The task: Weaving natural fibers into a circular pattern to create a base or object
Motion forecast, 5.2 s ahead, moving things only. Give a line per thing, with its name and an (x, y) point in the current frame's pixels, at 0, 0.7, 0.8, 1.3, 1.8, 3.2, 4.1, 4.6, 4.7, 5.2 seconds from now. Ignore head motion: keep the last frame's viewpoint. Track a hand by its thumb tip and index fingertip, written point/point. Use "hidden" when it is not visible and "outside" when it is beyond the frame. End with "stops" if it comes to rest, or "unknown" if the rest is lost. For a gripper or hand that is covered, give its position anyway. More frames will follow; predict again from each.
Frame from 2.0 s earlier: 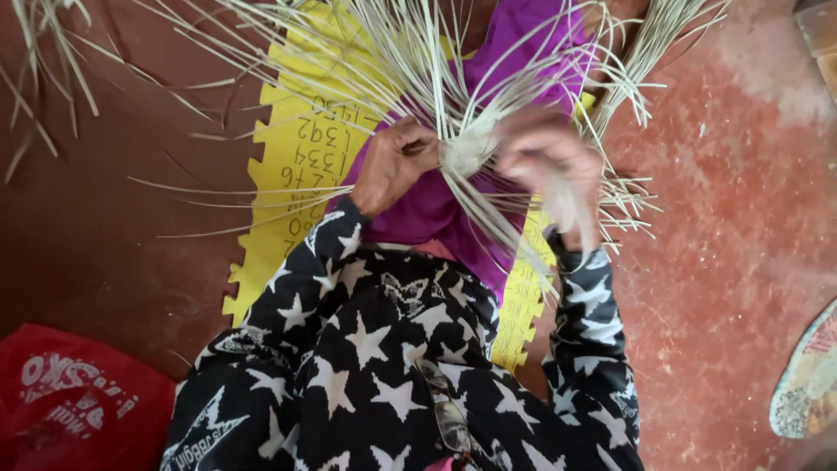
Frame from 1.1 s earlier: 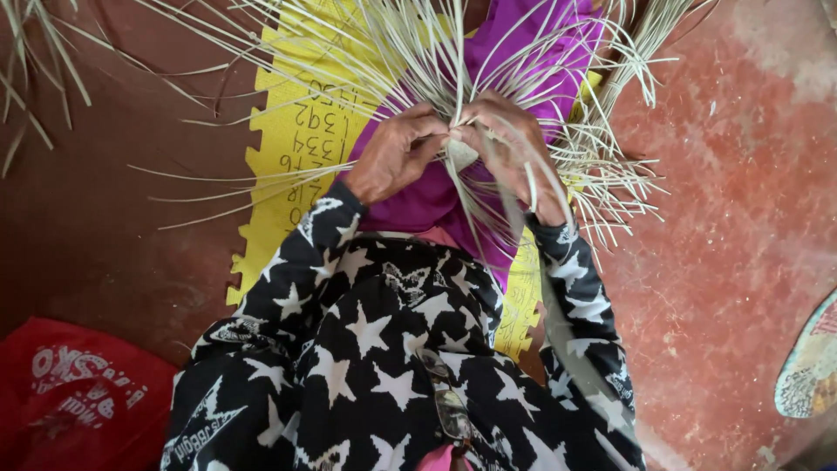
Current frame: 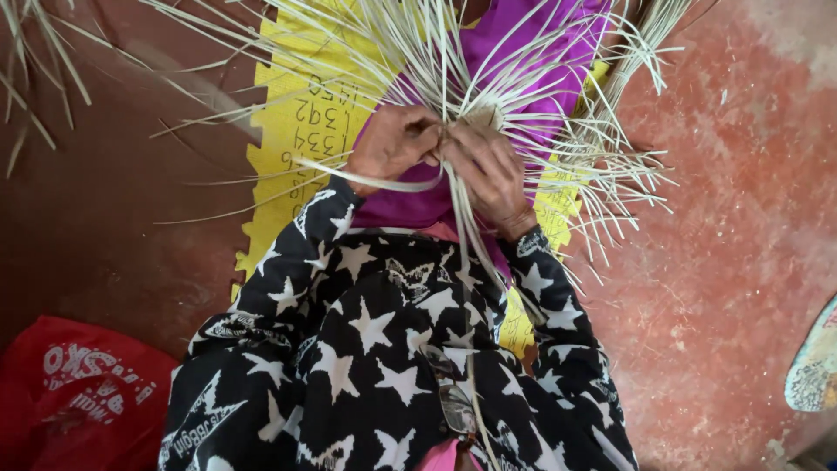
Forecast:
left hand: (440, 134)/(445, 137) (450, 136)/(446, 137) (447, 138)/(447, 139) (457, 140)/(458, 143) (459, 134)/(451, 142) (458, 136)/(460, 131) (425, 113)/(436, 121) unknown
right hand: (453, 149)/(439, 142) (465, 153)/(454, 150) (457, 140)/(447, 134) (450, 139)/(451, 135) (464, 135)/(459, 123) (468, 129)/(472, 119) (474, 131)/(531, 114) (452, 173)/(455, 177) (476, 186)/(484, 176) (521, 195)/(587, 196)

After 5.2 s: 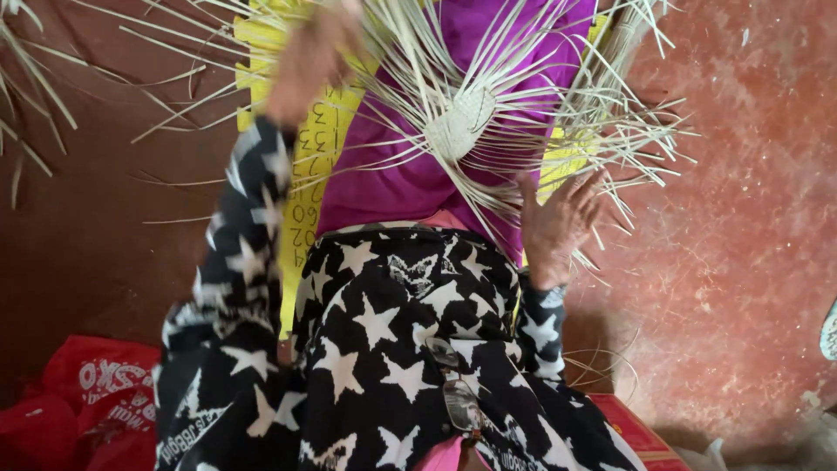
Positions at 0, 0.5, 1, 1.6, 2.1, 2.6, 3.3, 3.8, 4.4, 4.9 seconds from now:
round woven straw piece with long loose strands: (459, 126) (459, 120) (456, 119) (453, 119) (442, 125) stops
left hand: (348, 14)/(364, 41) (427, 135)/(419, 124) (419, 133)/(411, 126) (418, 125)/(423, 127) (418, 136)/(421, 137) (414, 123)/(410, 138) (434, 106)/(434, 105) (431, 104)/(417, 67) (427, 99)/(408, 73) (437, 98)/(435, 105)
right hand: (520, 174)/(592, 167) (451, 165)/(449, 151) (423, 150)/(437, 145) (423, 144)/(432, 147) (420, 120)/(421, 131) (583, 2)/(544, 4) (438, 113)/(425, 92) (440, 110)/(433, 81) (437, 105)/(432, 94) (426, 97)/(424, 106)

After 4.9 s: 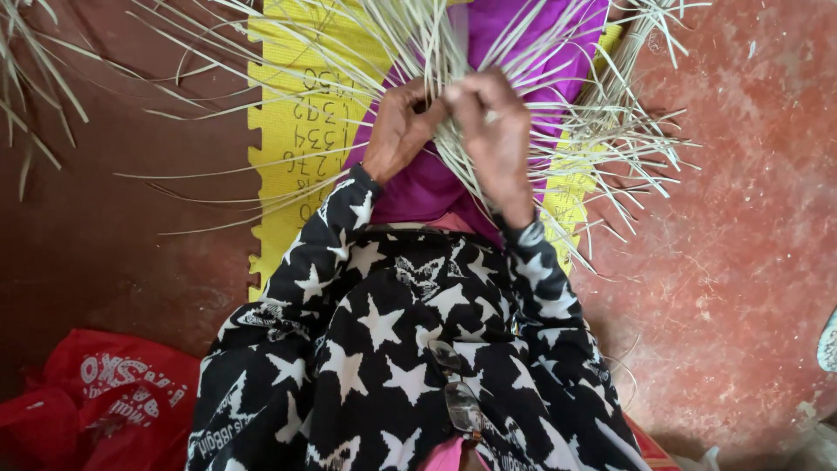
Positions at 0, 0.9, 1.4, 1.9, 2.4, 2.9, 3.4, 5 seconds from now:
round woven straw piece with long loose strands: (460, 123) (462, 119) (454, 126) (460, 123) (449, 131) (448, 136) stops
left hand: (451, 101)/(448, 108) (424, 110)/(420, 117) (415, 119)/(423, 125) (421, 116)/(424, 128) (408, 127)/(421, 131) (418, 127)/(425, 125) (427, 134)/(430, 133) (428, 139)/(432, 138)
right hand: (443, 100)/(440, 109) (471, 132)/(442, 108) (450, 124)/(425, 112) (549, 65)/(538, 9) (430, 115)/(427, 99) (429, 129)/(420, 115) (454, 137)/(436, 122) (433, 128)/(429, 117)

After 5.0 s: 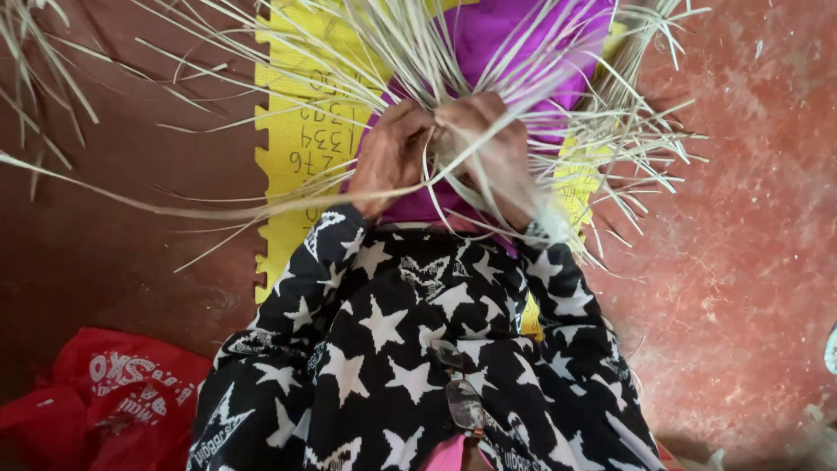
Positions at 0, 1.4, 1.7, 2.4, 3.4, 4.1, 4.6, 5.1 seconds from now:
left hand: (435, 139)/(438, 137) (435, 135)/(435, 143) (439, 134)/(441, 143) (441, 138)/(444, 134) (454, 136)/(446, 145) (401, 85)/(394, 101) (446, 130)/(441, 125) (444, 104)/(438, 119)
right hand: (440, 128)/(436, 117) (445, 135)/(444, 134) (496, 189)/(507, 200) (449, 122)/(446, 113) (417, 173)/(440, 153) (453, 186)/(450, 174) (395, 185)/(410, 168) (566, 207)/(507, 198)

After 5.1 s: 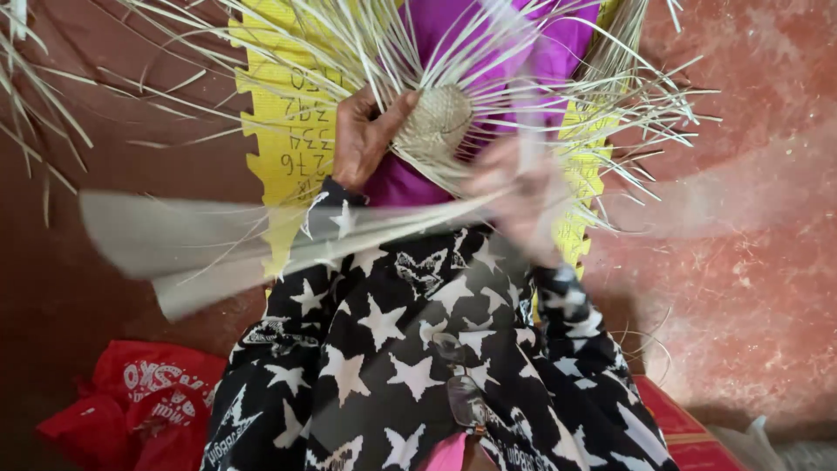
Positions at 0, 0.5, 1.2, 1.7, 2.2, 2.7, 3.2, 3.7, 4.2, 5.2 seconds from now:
round woven straw piece with long loose strands: (434, 123) (432, 125) (434, 124) (439, 132) (442, 120) (461, 98) (459, 93) (463, 86) (497, 82) (499, 91)
left hand: (414, 96)/(412, 111) (405, 101)/(406, 109) (415, 103)/(408, 100) (417, 120)/(415, 126) (416, 106)/(405, 139) (438, 73)/(405, 113) (421, 2)/(434, 2) outside (469, 82)/(446, 95) (463, 93)/(453, 98)
right hand: (553, 195)/(492, 189) (548, 124)/(650, 98) (411, 185)/(429, 138) (433, 127)/(429, 105) (477, 123)/(491, 109) (492, 197)/(503, 157) (514, 184)/(515, 144) (551, 150)/(540, 116) (585, 176)/(603, 112) (604, 217)/(642, 113)

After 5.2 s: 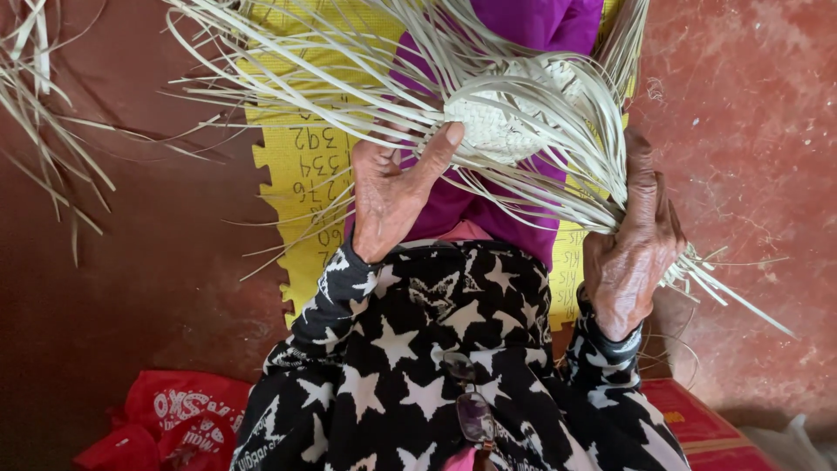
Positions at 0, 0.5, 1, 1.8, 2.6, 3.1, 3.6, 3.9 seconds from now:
round woven straw piece with long loose strands: (494, 122) (491, 117) (488, 111) (503, 126) (502, 130) (500, 144) (498, 145) (487, 144)
left hand: (457, 130)/(449, 134) (477, 137)/(455, 139) (394, 145)/(473, 121) (477, 114)/(468, 135) (466, 119)/(457, 127) (465, 143)/(457, 156) (458, 148)/(447, 147) (404, 143)/(406, 149)
right hand: (611, 236)/(640, 134) (605, 237)/(630, 134) (602, 232)/(623, 132) (630, 144)/(615, 138) (576, 122)/(589, 106) (596, 119)/(590, 116) (600, 153)/(596, 131) (449, 194)/(500, 145)

